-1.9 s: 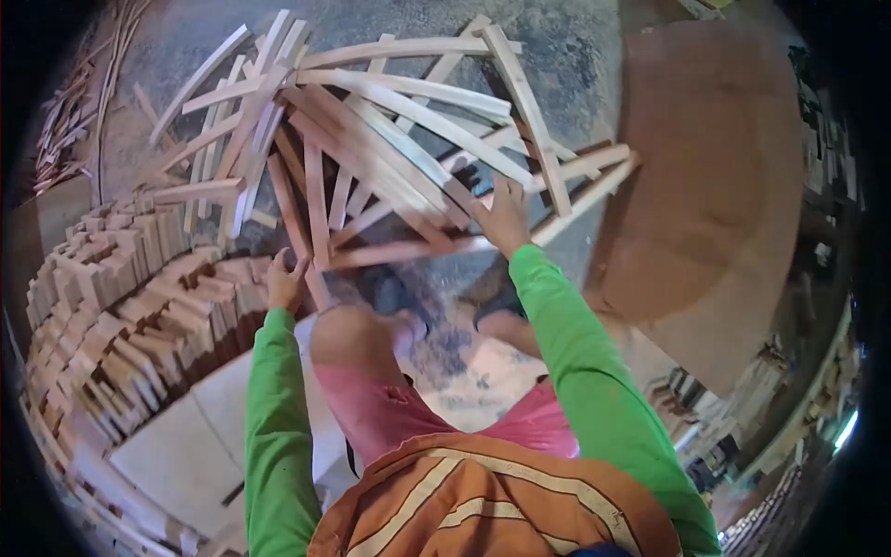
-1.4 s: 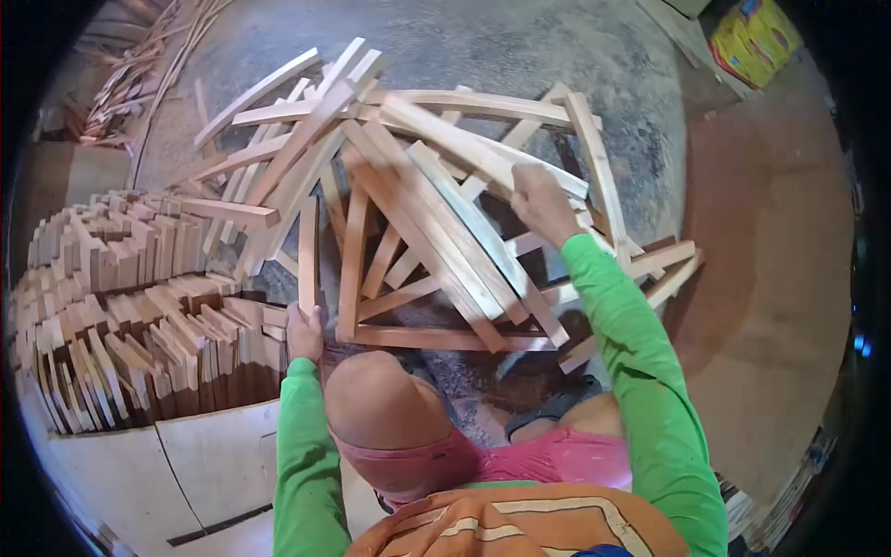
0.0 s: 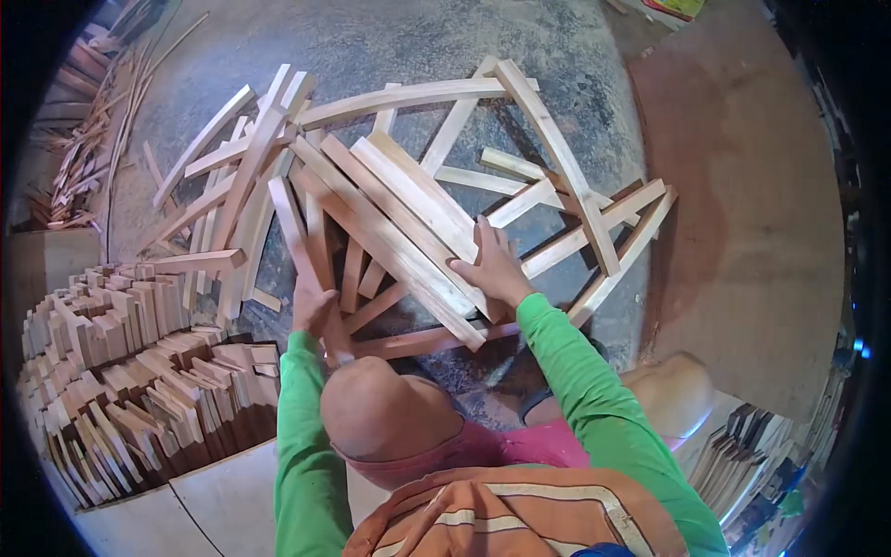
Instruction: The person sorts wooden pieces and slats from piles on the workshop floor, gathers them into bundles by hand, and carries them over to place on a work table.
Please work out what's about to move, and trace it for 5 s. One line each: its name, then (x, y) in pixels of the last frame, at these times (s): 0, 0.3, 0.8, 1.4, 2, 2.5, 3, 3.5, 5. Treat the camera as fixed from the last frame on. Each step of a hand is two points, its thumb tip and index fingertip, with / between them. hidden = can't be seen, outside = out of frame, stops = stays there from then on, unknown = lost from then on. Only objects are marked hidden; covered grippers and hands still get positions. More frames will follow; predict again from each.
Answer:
bundle of wooden slats: (415, 226) (414, 228) (417, 233) (435, 249) (401, 243) (415, 251) (416, 246) (443, 242) (741, 223)
wooden slat: (303, 258) (287, 312) (287, 313) (375, 239) (358, 249) hidden hidden hidden hidden
pale wooden slat: (562, 156) (562, 156) (562, 156) (546, 144) (433, 204) hidden hidden hidden hidden
left hand: (332, 294)/(317, 274) (321, 370)/(312, 352) (338, 370)/(319, 354) (390, 282)/(373, 260) (379, 277)/(374, 254) (391, 289)/(393, 266) (378, 272)/(399, 262) (411, 270)/(431, 264) (704, 553)/(648, 412)
right hand: (457, 263)/(481, 221) (456, 265)/(482, 226) (450, 268)/(475, 246) (568, 221)/(575, 217) (448, 233)/(463, 242) (457, 240)/(465, 245) (471, 244)/(461, 245) (480, 283)/(478, 232) (829, 367)/(746, 281)

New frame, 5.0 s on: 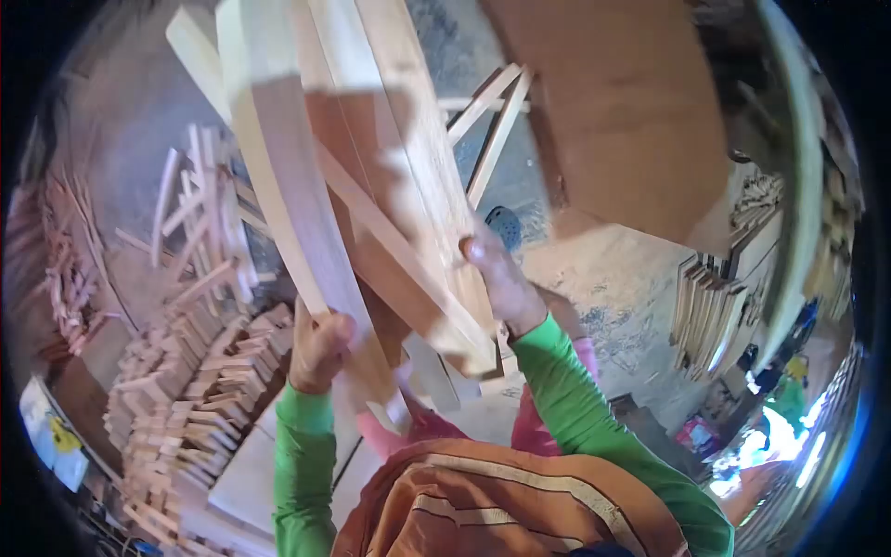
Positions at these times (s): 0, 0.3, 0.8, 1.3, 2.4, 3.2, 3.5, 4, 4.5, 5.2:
bundle of wooden slats: (373, 195) (683, 175) hidden hidden hidden (829, 142) (828, 141) (825, 131) stops
left hand: (340, 319)/(341, 279) outside unknown
right hand: (463, 243)/(440, 192) (762, 478)/(752, 338) unknown

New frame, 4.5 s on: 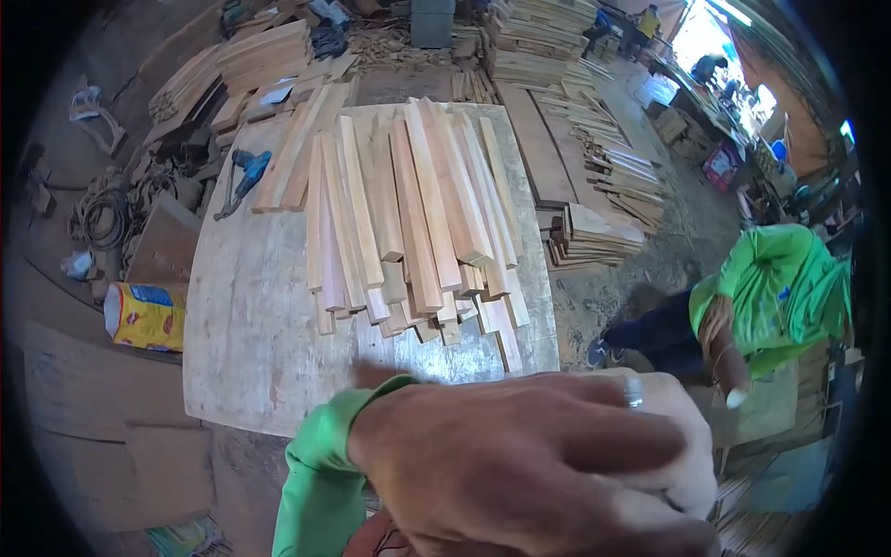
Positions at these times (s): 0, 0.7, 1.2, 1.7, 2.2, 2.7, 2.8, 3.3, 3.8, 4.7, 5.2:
left hand: (540, 483)/(589, 473) (485, 372)/(487, 370) (476, 385)/(475, 373) (529, 378)/(508, 375) (509, 337)/(489, 336) (534, 461)/(520, 463) (541, 485)/(530, 488) (568, 528)/(564, 529) outside outside outside
right hand: (542, 393)/(540, 384) (550, 396)/(549, 387) (580, 350)/(575, 344) (585, 286)/(577, 282) (599, 304)/(589, 300) (580, 338)/(574, 340) (582, 341)/(577, 344) (566, 397)/(563, 398) (532, 514)/(522, 510) (517, 542)/(519, 537) (443, 497)/(444, 495)

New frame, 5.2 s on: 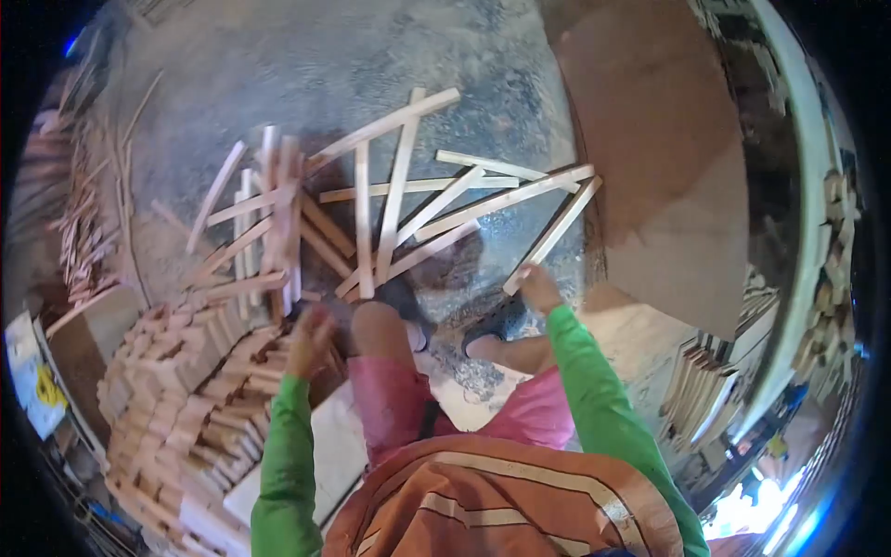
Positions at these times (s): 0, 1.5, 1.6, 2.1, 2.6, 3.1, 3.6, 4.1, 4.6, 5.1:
bundle of wooden slats: (432, 209) (433, 220) (437, 220) (441, 227) (430, 233) (430, 233) (430, 233) (428, 246) (409, 250) (439, 239)
long wooden slat: (383, 125) (383, 125) (383, 125) (383, 125) (383, 125) (401, 146) (402, 145) (423, 226) (407, 231) (425, 206)
pale yellowish wooden slat: (508, 168) (508, 168) (508, 168) (508, 168) (508, 168) (506, 167) (540, 138) (521, 148) (398, 246) (423, 242)
left hand: (339, 329)/(334, 315) (362, 265)/(355, 229) (372, 255)/(366, 218) (398, 262)/(402, 230) (367, 157)/(357, 138) (369, 205)/(363, 179) (362, 194)/(362, 167) (366, 289)/(367, 264) (372, 305)/(372, 285) (403, 232)/(393, 222)
right hand: (520, 282)/(518, 281) (482, 228)/(485, 223) (473, 231)/(479, 226) (409, 274)/(408, 273) (462, 261)/(463, 255) (535, 190)/(542, 172) (557, 184)/(562, 185) (538, 216)/(544, 209) (427, 244)/(421, 232) (427, 286)/(426, 292)

